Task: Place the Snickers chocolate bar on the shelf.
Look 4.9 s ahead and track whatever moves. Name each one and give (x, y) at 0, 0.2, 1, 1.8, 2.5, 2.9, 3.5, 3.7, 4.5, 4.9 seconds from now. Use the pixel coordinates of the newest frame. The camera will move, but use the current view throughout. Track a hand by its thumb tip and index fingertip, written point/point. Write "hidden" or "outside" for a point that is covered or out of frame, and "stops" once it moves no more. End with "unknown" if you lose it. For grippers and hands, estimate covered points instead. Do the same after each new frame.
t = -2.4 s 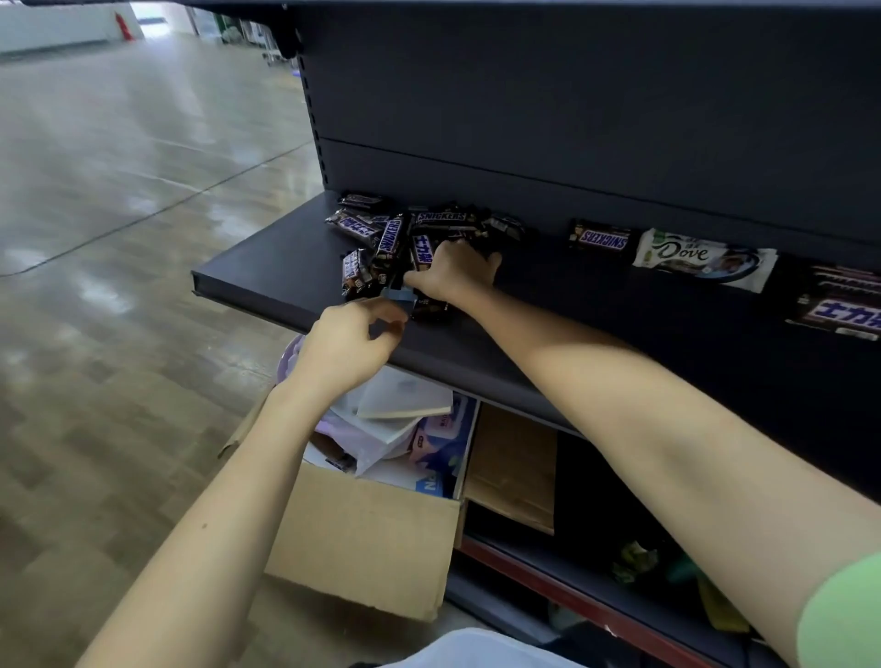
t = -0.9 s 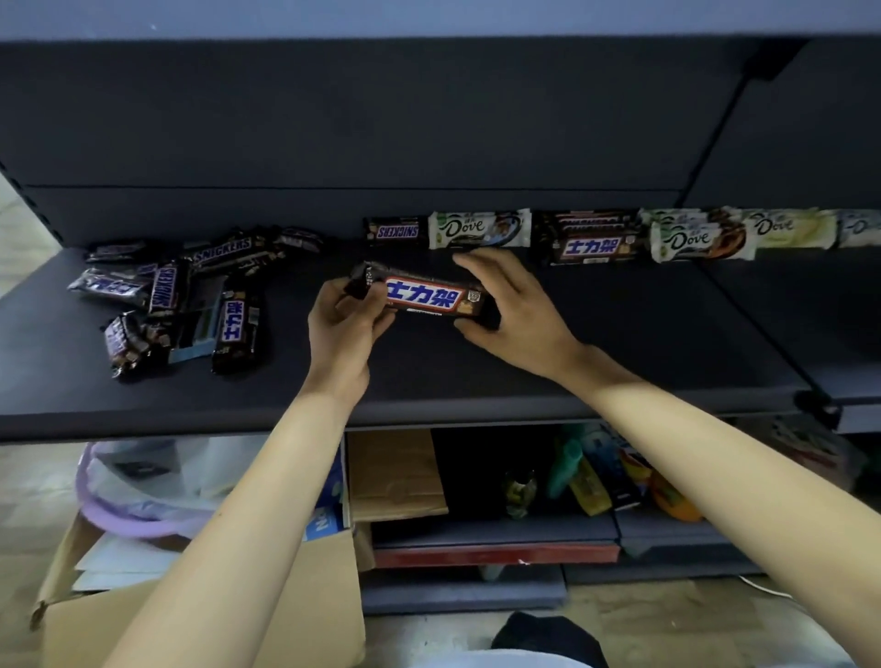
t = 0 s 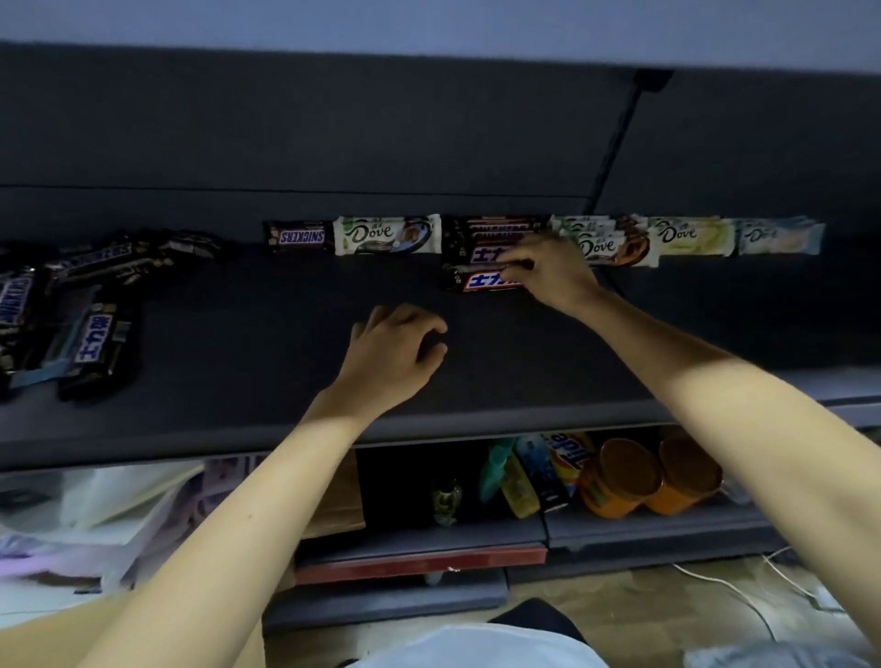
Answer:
large brown Snickers bar: (490, 280) (501, 277) (498, 264) stops
large brown Snickers bar: (96, 343) (96, 343) (96, 343) (96, 343) (96, 343) (102, 338) (164, 298) (187, 291) (193, 286) (219, 304)
left hand: (443, 339)/(446, 318) (458, 334)/(460, 315) (440, 337)/(441, 324) (434, 327)/(443, 321) (108, 368)/(130, 361) outside/(37, 385) (87, 351)/(98, 348) (104, 343)/(119, 341) (166, 335)/(166, 332) (151, 310)/(150, 304)
right hand: (500, 272)/(497, 258) (511, 267)/(507, 255) (504, 256)/(499, 246) (505, 254)/(500, 242) (135, 327)/(143, 318) (62, 370)/(105, 316) (196, 291)/(186, 300) (221, 284)/(211, 292) (199, 336)/(189, 288) (258, 334)/(249, 313)

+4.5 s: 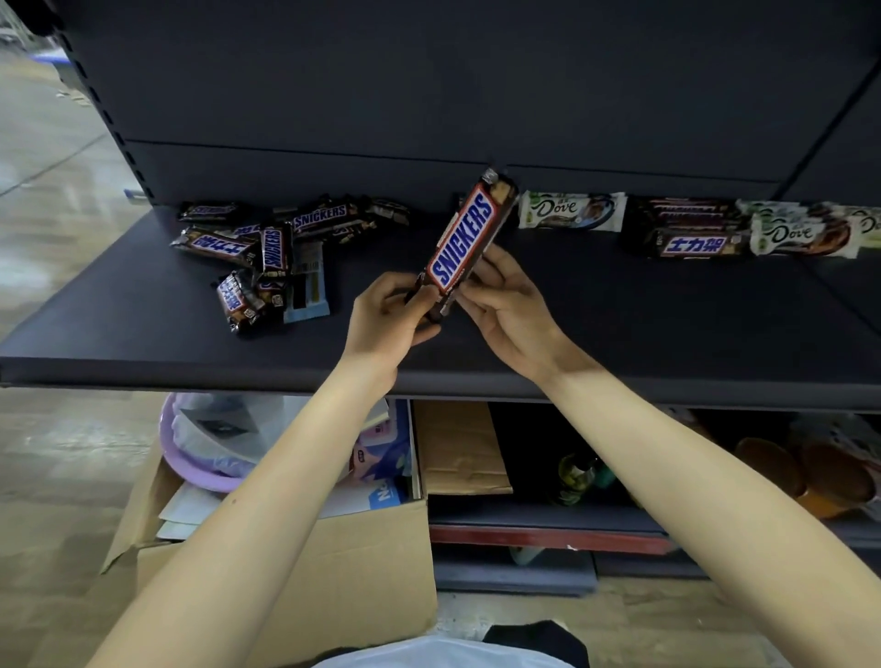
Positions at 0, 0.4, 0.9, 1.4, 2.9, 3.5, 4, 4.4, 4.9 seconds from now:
large brown Snickers bar: (465, 240) (479, 258) (454, 223) (494, 205) (580, 279) (606, 280) (691, 277) (688, 258) (684, 251)
left hand: (433, 283)/(432, 281) (416, 260)/(418, 255) (519, 293)/(524, 284) (453, 251)/(487, 268) (542, 300)/(548, 288) (566, 256)/(581, 255) (655, 269)/(643, 244) (647, 298)/(644, 289) (640, 295)/(639, 288)
right hand: (457, 287)/(456, 242) (506, 290)/(502, 269) (494, 251)/(480, 215) (487, 237)/(493, 220) (597, 265)/(585, 272) (652, 264)/(652, 242) (711, 264)/(697, 255) (717, 243)/(702, 238) (702, 238)/(693, 232)

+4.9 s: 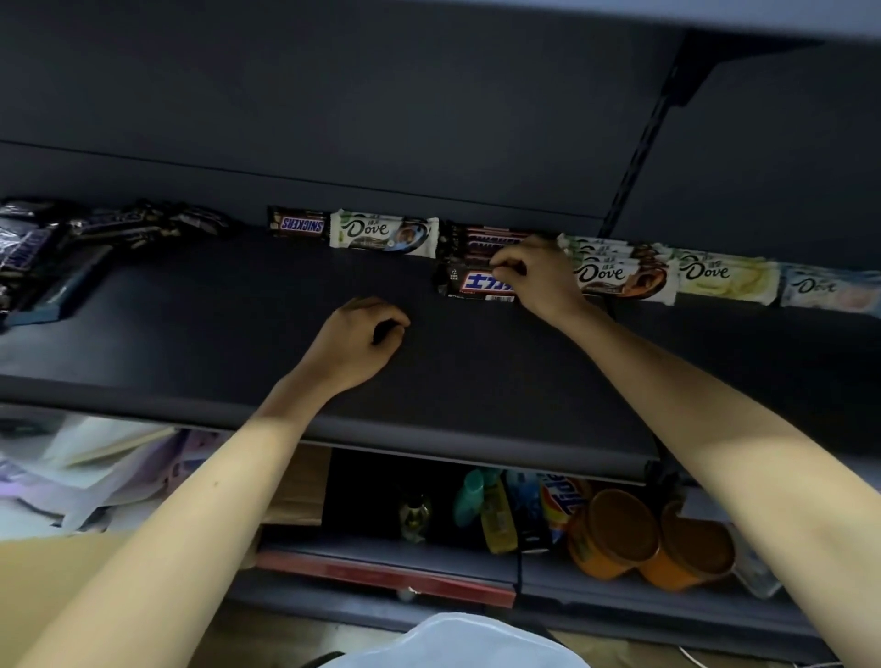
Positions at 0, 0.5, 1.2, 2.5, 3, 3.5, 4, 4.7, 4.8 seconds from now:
small brown Snickers bar: (37, 247) (37, 247) (37, 247) (89, 256) (133, 259) (132, 289) (144, 305) (244, 280) (243, 280)
left hand: (398, 326)/(409, 319) (400, 323)/(413, 317) (143, 297)/(164, 293) (36, 318)/(46, 326) (61, 315)/(71, 314) (88, 307)/(83, 289) (105, 311)/(96, 280) (134, 321)/(151, 314) (134, 321)/(150, 313)
right hand: (491, 270)/(490, 264) (469, 297)/(464, 264) (224, 298)/(220, 271) (56, 238)/(59, 243) (102, 234)/(123, 240) (106, 318)/(164, 231) (129, 300)/(137, 279) (227, 266)/(235, 262) (228, 266)/(235, 262)

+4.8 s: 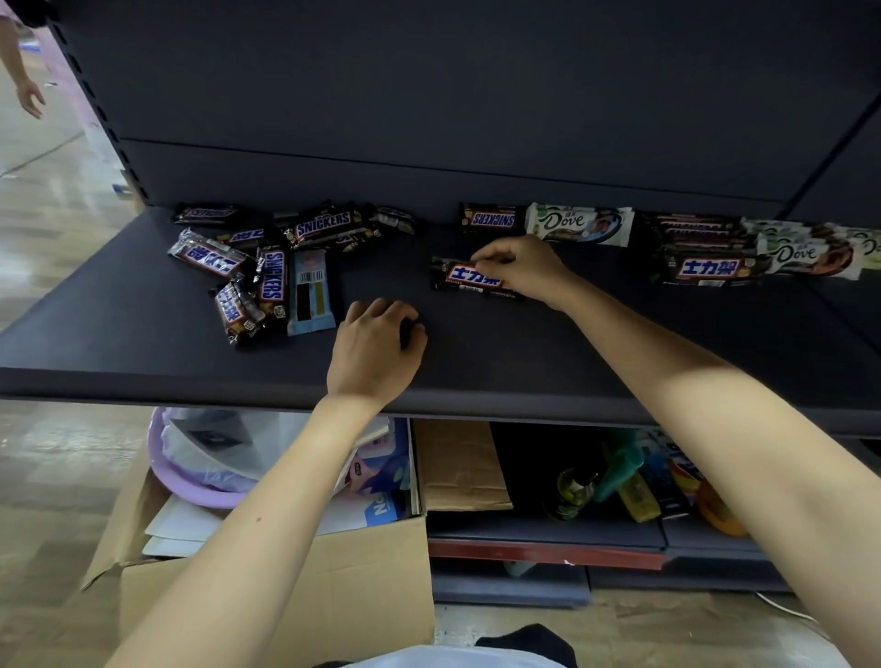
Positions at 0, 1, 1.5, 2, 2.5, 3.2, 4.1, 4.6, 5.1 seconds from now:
small brown Snickers bar: (474, 277) (482, 266) (471, 275) (476, 253) (477, 258) (483, 222) stops
large brown Snickers bar: (271, 280) (271, 280) (271, 280) (271, 280) (271, 280) (271, 280) (271, 280) (275, 284) (305, 265)
right hand: (475, 264)/(467, 260) (501, 256)/(493, 253) (481, 281)/(479, 265) (479, 244)/(474, 235) (482, 254)/(474, 243) (494, 207)/(483, 208) (282, 284)/(247, 274) (283, 291)/(252, 272) (311, 270)/(317, 250)

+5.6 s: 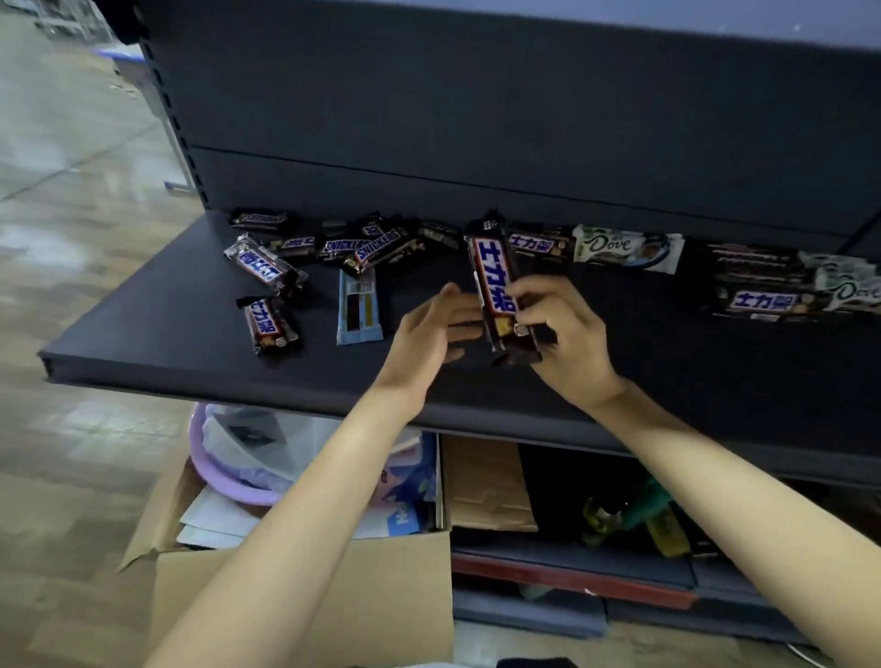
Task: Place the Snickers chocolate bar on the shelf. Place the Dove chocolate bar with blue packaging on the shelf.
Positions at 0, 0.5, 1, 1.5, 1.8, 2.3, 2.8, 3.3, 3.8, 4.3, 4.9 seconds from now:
large brown Snickers bar: (497, 289) (490, 298) (528, 316) (635, 352) (695, 342) (785, 333) (765, 312) (765, 310) (777, 312) stops
left hand: (460, 286)/(490, 300) (484, 309)/(487, 299) (509, 294)/(509, 289) (618, 346)/(622, 329) (686, 333)/(696, 322) (719, 329)/(697, 301) (702, 335)/(694, 327) (702, 333)/(700, 328) (643, 312)/(654, 303) (445, 334)/(456, 327) (317, 331)/(306, 300)
right hand: (495, 328)/(521, 310) (537, 299)/(538, 283) (552, 333)/(540, 329) (668, 328)/(649, 330) (710, 335)/(695, 319) (801, 312)/(782, 308) (780, 291)/(766, 287) (778, 295)/(769, 289) (692, 304)/(680, 292) (494, 321)/(482, 316) (325, 316)/(343, 274)

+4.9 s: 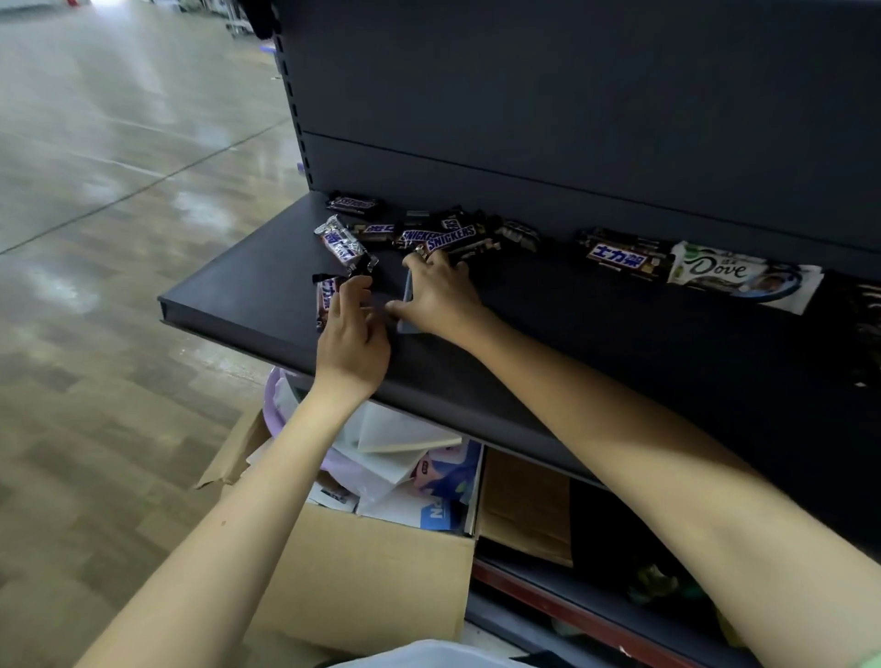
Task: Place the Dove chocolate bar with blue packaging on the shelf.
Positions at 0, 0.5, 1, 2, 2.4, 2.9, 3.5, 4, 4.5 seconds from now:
light blue Dove chocolate bar: (410, 296) (488, 261) (501, 294) outside outside outside outside outside outside
left hand: (372, 315)/(369, 283) (413, 286)/(402, 260) (492, 288)/(497, 290) outside outside outside outside outside outside
right hand: (386, 302)/(410, 264) (510, 255)/(480, 264) (527, 297)/(509, 300) outside outside outside outside outside outside

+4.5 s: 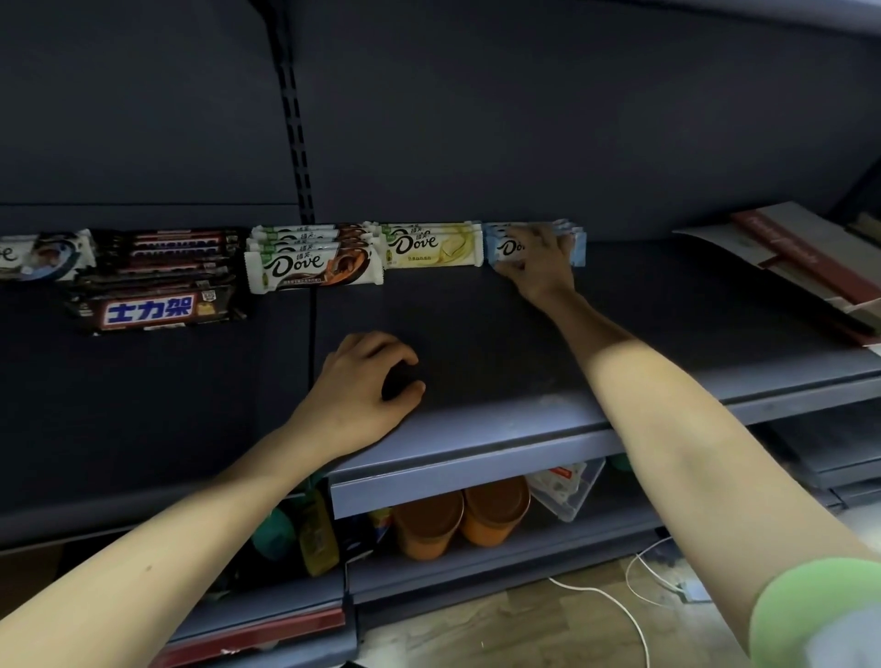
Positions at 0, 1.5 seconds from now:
left hand: (425, 383)/(421, 358) outside
right hand: (498, 261)/(510, 227) outside

